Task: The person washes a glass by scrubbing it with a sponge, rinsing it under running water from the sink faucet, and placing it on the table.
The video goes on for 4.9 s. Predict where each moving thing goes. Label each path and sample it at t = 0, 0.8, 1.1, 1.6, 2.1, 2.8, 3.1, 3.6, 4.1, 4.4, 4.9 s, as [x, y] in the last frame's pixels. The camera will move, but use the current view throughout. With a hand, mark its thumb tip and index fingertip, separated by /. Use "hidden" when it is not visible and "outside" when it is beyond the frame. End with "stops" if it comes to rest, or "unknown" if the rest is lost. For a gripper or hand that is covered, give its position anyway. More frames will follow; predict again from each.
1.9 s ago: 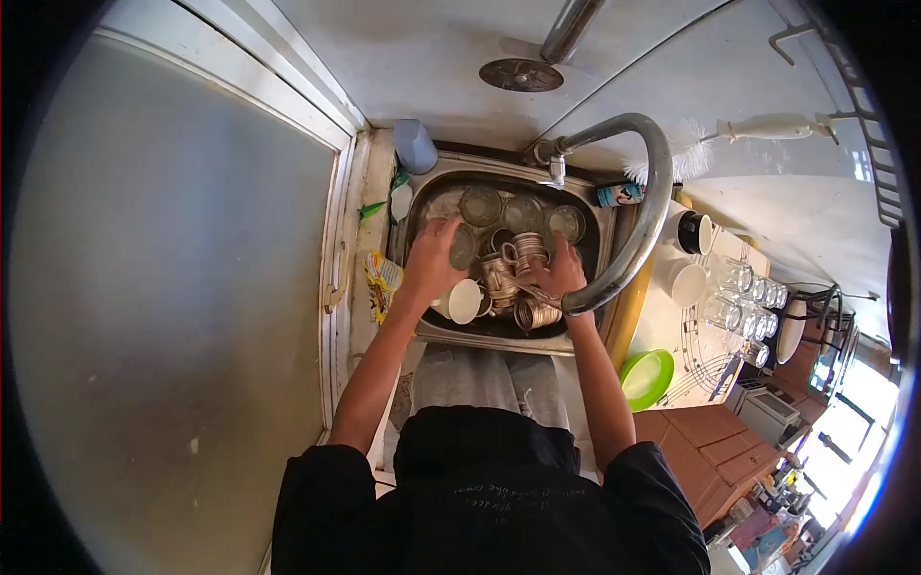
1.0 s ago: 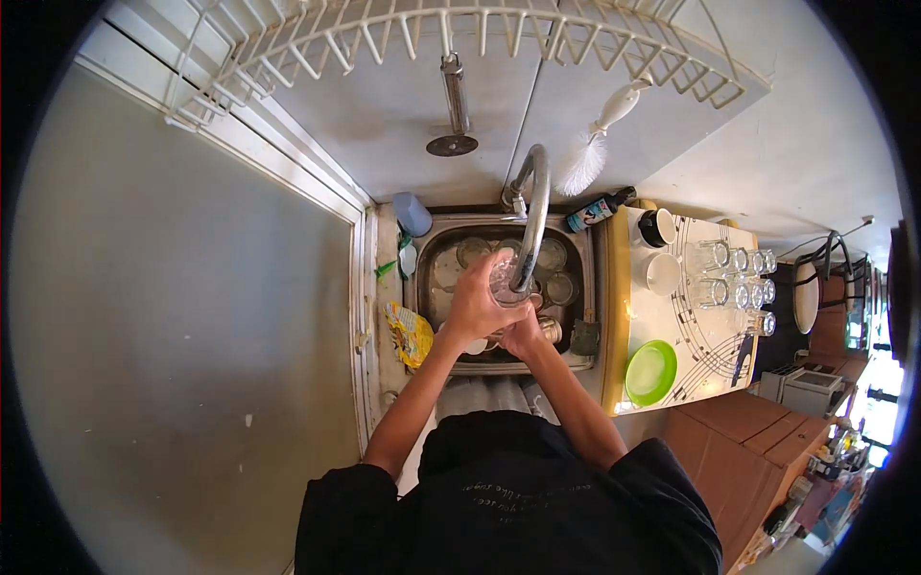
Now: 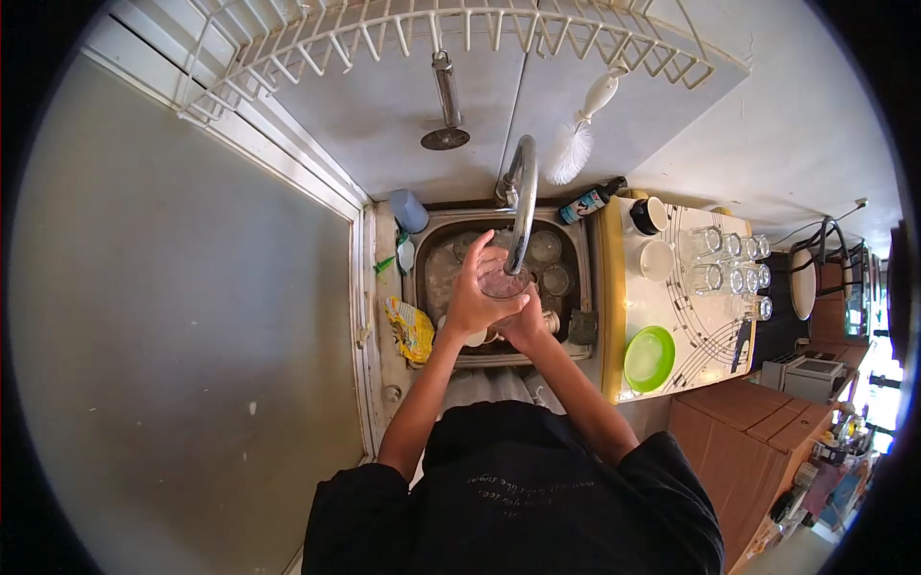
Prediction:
clear drinking glass: [502, 279] [501, 271] [501, 270] [504, 269] [516, 268] [516, 272] [510, 274] [510, 275] [502, 299] stops
left hand: [525, 297]/[491, 233] [527, 296]/[492, 214] [525, 296]/[488, 213] [530, 296]/[488, 208] [542, 300]/[489, 205] [546, 299]/[488, 208] [540, 299]/[484, 212] [536, 297]/[485, 221] [525, 303]/[481, 255] [520, 301]/[477, 273] [523, 299]/[485, 256]
right hand: [521, 274]/[490, 278] [516, 250]/[488, 243] [511, 247]/[484, 240] [507, 246]/[480, 237] [529, 260]/[501, 245] [530, 241]/[497, 233] [523, 247]/[486, 237] [509, 271]/[483, 262] [514, 303]/[485, 312] [512, 315]/[483, 328] [519, 299]/[488, 310]

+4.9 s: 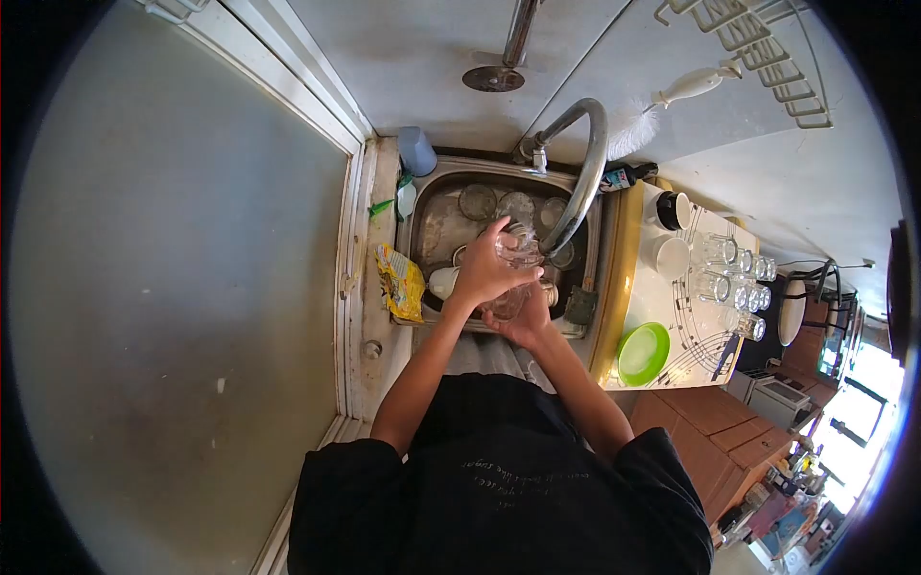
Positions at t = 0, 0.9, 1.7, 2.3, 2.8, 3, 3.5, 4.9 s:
clear drinking glass: [511, 273] [483, 260] [520, 272] [521, 307] [544, 339] [543, 339] [541, 357] [540, 357]
green and yellow sponge: [580, 305] [580, 305] [580, 305] [577, 308] [639, 317] [652, 350] [642, 340] [638, 346]
left hand: [537, 274]/[500, 218] [453, 236]/[485, 234] [524, 259]/[531, 250] [505, 284]/[532, 289] [535, 319]/[556, 316] [527, 317]/[554, 315] [525, 339]/[556, 332] [522, 334]/[554, 338]
right hand: [527, 270]/[493, 277] [487, 230]/[491, 220] [555, 276]/[528, 281] [564, 306]/[565, 295] [632, 321]/[635, 308] [654, 343]/[657, 337] [642, 341]/[644, 333] [636, 350]/[634, 339]

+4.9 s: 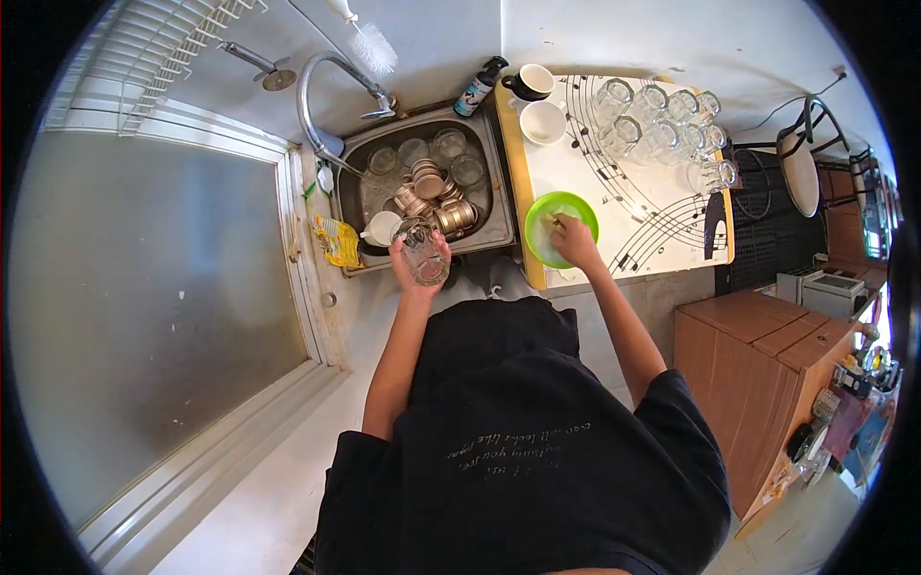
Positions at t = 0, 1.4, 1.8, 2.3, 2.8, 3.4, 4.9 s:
clear drinking glass: [423, 253] [407, 241] [401, 238] [408, 238] [438, 229] [439, 199] [334, 179]
green and yellow sponge: [554, 224] [566, 235] [563, 230] [564, 231] [531, 195] hidden hidden
left hand: [396, 236]/[429, 232] [380, 220]/[417, 217] [378, 215]/[413, 214] [390, 212]/[421, 215] [410, 196]/[453, 211] [404, 169]/[446, 166] [310, 146]/[361, 136]
right hand: [554, 230]/[550, 221] [570, 207]/[559, 209] [572, 198]/[563, 212] [577, 200]/[562, 212] [529, 191]/[525, 176] [433, 249]/[411, 242] [322, 237]/[320, 176]

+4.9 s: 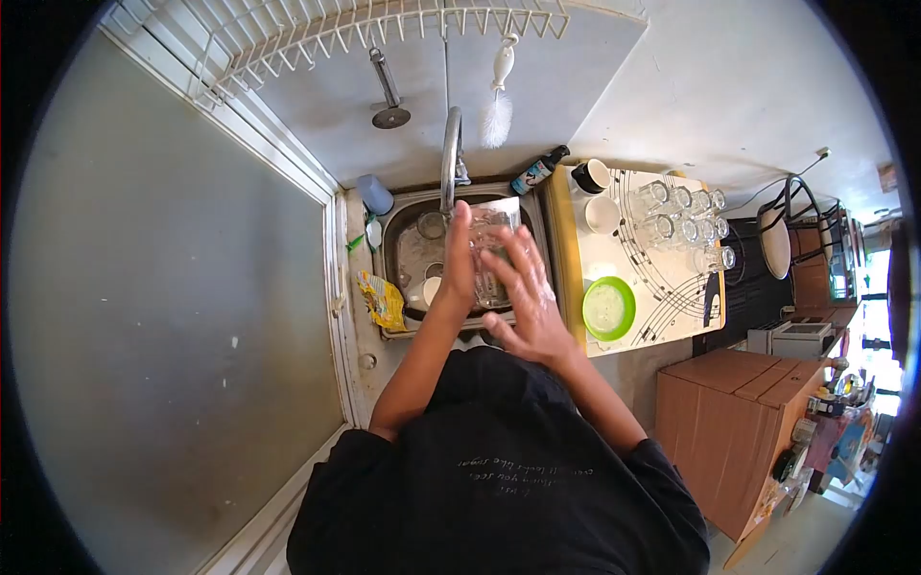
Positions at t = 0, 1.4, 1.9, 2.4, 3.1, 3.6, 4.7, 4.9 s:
clear drinking glass: [492, 252] [574, 274] [546, 241] [527, 224] [537, 231] [548, 230] [560, 252] [562, 265]
green and yellow sponge: hidden [582, 256] hidden hidden hidden [584, 248] [544, 310] hidden
left hand: [454, 207]/[510, 213] [482, 177]/[444, 174] [512, 220]/[569, 216] [494, 209]/[536, 200] [484, 214]/[522, 195] [494, 218]/[551, 196] [500, 213]/[571, 216] [503, 211]/[580, 223]
right hand: [483, 309]/[494, 248] [583, 273]/[581, 225] [535, 239]/[583, 196] [538, 257]/[536, 206] [555, 236]/[555, 181] [558, 293]/[544, 262] [602, 403]/[551, 346] [598, 385]/[551, 314]

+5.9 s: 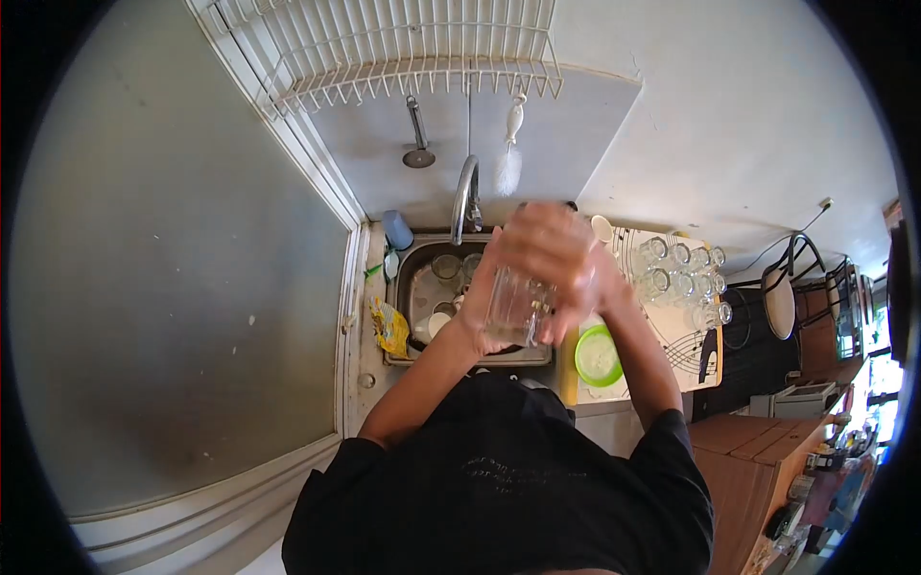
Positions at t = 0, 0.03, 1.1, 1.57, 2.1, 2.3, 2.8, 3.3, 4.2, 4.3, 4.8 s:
clear drinking glass: [524, 295] [524, 296] [528, 295] [531, 270] [546, 291] [545, 302] [564, 324] [540, 317] [541, 320] stops
green and yellow sponge: hidden hidden [541, 262] [557, 238] [549, 285] [549, 294] [563, 309] [540, 303] [542, 309] stops
left hand: [489, 227]/[556, 252] [487, 229]/[552, 247] [477, 245]/[551, 241] [510, 269]/[502, 230] [540, 274]/[529, 268] [521, 278]/[514, 283] [495, 233]/[476, 206] [487, 224]/[482, 210] [452, 268]/[449, 279] [453, 272]/[448, 281] [457, 282]/[456, 285]
right hand: [539, 365]/[510, 285] [537, 380]/[503, 302] [553, 358]/[517, 262] [529, 291]/[557, 214] [532, 311]/[556, 246] [544, 306]/[546, 267] [561, 327]/[574, 290] [536, 315]/[551, 287] [539, 318]/[549, 298] stops

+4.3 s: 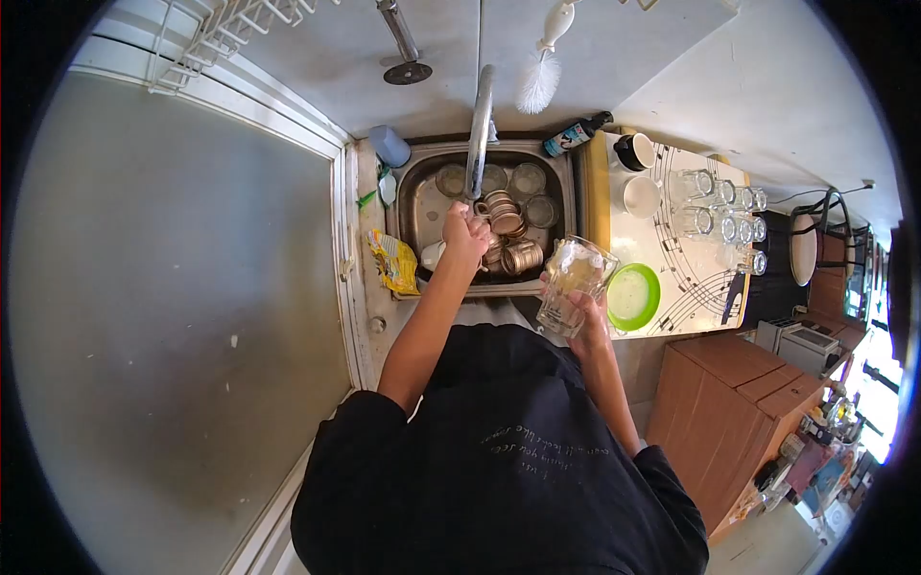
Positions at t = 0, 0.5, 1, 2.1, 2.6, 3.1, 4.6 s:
left hand: [465, 202]/[459, 214] [470, 207]/[468, 212] [471, 218]/[462, 215] [435, 327]/[435, 336] [441, 327]/[435, 337] [514, 476]/[542, 459] outside/[622, 565]
right hand: [576, 292]/[584, 250] [577, 298]/[582, 257] [580, 296]/[582, 258] [568, 290]/[580, 250] [573, 293]/[572, 265] [584, 295]/[582, 264] [558, 288]/[555, 254]

